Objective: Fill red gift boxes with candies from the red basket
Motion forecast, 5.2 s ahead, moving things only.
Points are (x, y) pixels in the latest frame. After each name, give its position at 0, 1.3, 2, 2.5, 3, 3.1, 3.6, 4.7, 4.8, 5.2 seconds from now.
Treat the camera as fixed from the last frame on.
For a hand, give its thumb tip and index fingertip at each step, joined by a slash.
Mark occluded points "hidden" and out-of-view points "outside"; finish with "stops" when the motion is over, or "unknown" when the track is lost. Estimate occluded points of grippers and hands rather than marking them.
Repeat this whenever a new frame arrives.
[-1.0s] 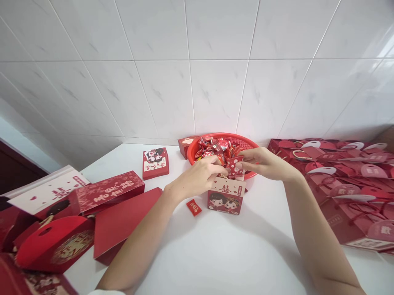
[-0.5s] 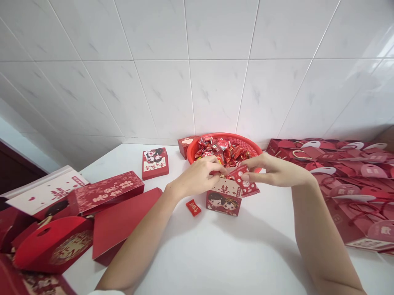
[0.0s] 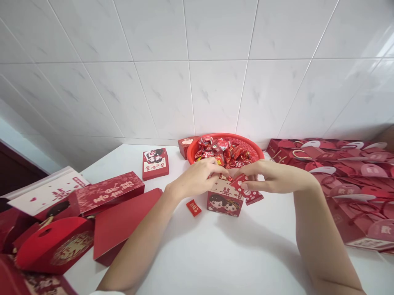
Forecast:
small flat red candy: (194, 207) (194, 207) (194, 207) (194, 208) (193, 204) (194, 200) (197, 165) hidden hidden hidden
left hand: (216, 174)/(229, 176) (221, 178)/(227, 169) (202, 176)/(205, 181) (193, 207)/(198, 199) (193, 211)/(196, 200) (190, 202)/(193, 197) (197, 164)/(198, 161) (215, 172)/(222, 173) (214, 172)/(219, 174) (213, 173)/(217, 177)

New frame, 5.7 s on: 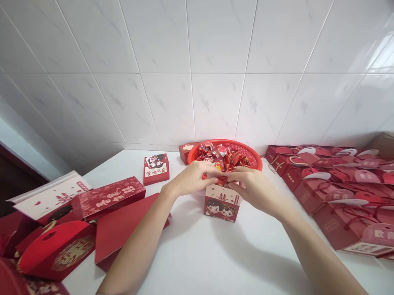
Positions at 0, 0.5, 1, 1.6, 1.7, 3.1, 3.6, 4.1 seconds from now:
left hand: (218, 180)/(226, 177) (216, 182)/(222, 181) (211, 185)/(215, 186) (213, 188)/(213, 188) (213, 189)/(216, 187) (225, 176)/(222, 179) (222, 177)/(220, 182) (221, 179)/(222, 181)
right hand: (235, 181)/(228, 186) (235, 181)/(232, 188) (237, 190)/(242, 190) stops

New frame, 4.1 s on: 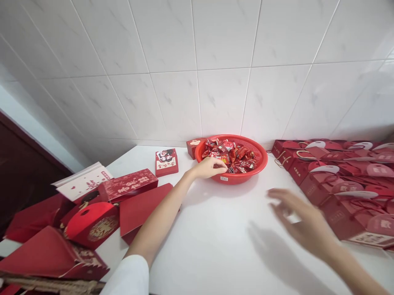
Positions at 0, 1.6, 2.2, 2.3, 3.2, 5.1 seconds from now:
plain red gift box with slot window: (145, 211) (223, 221) (226, 194) (224, 195) (219, 196) (219, 196)
bunch of red and gold candy packets: hidden hidden hidden hidden (242, 151) (259, 140)
left hand: (227, 170)/(227, 172) (213, 204)/(245, 165) (231, 171)/(232, 170) (231, 170)/(232, 170) (230, 170)/(230, 161) (240, 162)/(244, 162)
right hand: (265, 215)/(254, 213) (235, 222)/(220, 196) (228, 200)/(229, 185) (227, 204)/(228, 186) (240, 161)/(241, 152) (258, 127)/(256, 136)

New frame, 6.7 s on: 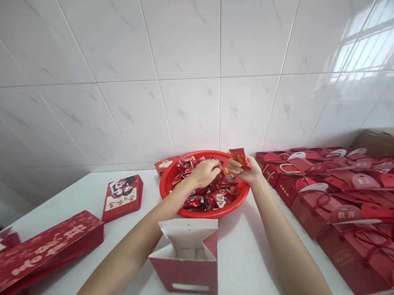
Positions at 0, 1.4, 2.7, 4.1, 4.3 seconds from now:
bunch of red and gold candy packets: (238, 159) (196, 164) (225, 152) hidden (233, 159)
left hand: (218, 168)/(222, 171) (192, 167)/(199, 170) (219, 195)/(221, 190) (225, 183)/(225, 179) (229, 196)/(233, 186)
right hand: (235, 155)/(237, 159) (199, 176)/(192, 165) (227, 151)/(231, 152) unknown

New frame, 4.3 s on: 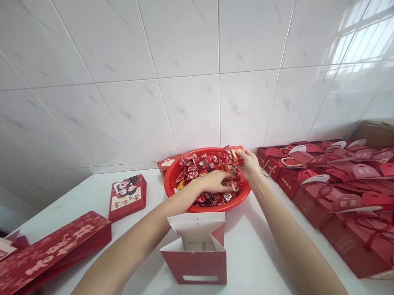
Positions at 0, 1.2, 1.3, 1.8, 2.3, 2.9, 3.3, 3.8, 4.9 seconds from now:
bunch of red and gold candy packets: (235, 154) (233, 155) (233, 154) (232, 157) (233, 154) (233, 155) (231, 156) (229, 155) (224, 157)
left hand: (232, 190)/(235, 181) (233, 200)/(230, 195) (232, 202)/(230, 198) (229, 200)/(231, 197) (217, 160)/(218, 157) (207, 157)/(208, 160) (211, 189)/(206, 178) (204, 162)/(201, 162) (204, 154)/(199, 164)
right hand: (234, 150)/(239, 152) (231, 152)/(235, 153) (231, 152)/(235, 154) (230, 153)/(234, 155) (231, 152)/(233, 153) (231, 152)/(233, 153) (230, 153)/(232, 154) (228, 154)/(229, 154) (225, 156)/(224, 155)

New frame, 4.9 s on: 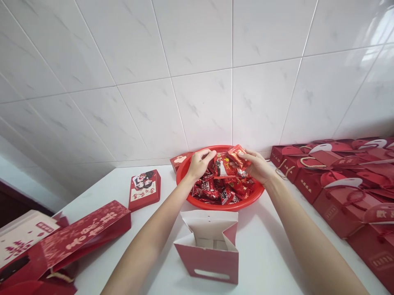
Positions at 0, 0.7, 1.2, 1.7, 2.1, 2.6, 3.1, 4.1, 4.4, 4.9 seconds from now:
bunch of red and gold candy packets: (237, 156) (244, 152) (242, 155) (241, 155) (242, 154) (244, 155) (244, 154) (246, 154) (247, 154) (242, 151)
red, white and blue candy packet: hidden (230, 175) (226, 172) (226, 175) (224, 169) (220, 162) (220, 162) (220, 162) (220, 162) hidden
left hand: (216, 153)/(211, 162) (227, 167)/(215, 173) (220, 163)/(209, 170) (224, 171)/(228, 174) (221, 174)/(224, 173) (233, 199)/(244, 179) (232, 185)/(234, 184) (218, 158)/(223, 157) (233, 186)/(238, 186) (231, 169)/(232, 169)
right hand: (238, 155)/(236, 154) (246, 148)/(250, 151) (240, 151)/(243, 152) (241, 151)/(243, 151) (243, 150)/(247, 151) (244, 150)/(247, 151) (245, 149)/(248, 150) (248, 148)/(250, 147) (248, 147)/(249, 147) (251, 145)/(252, 144)

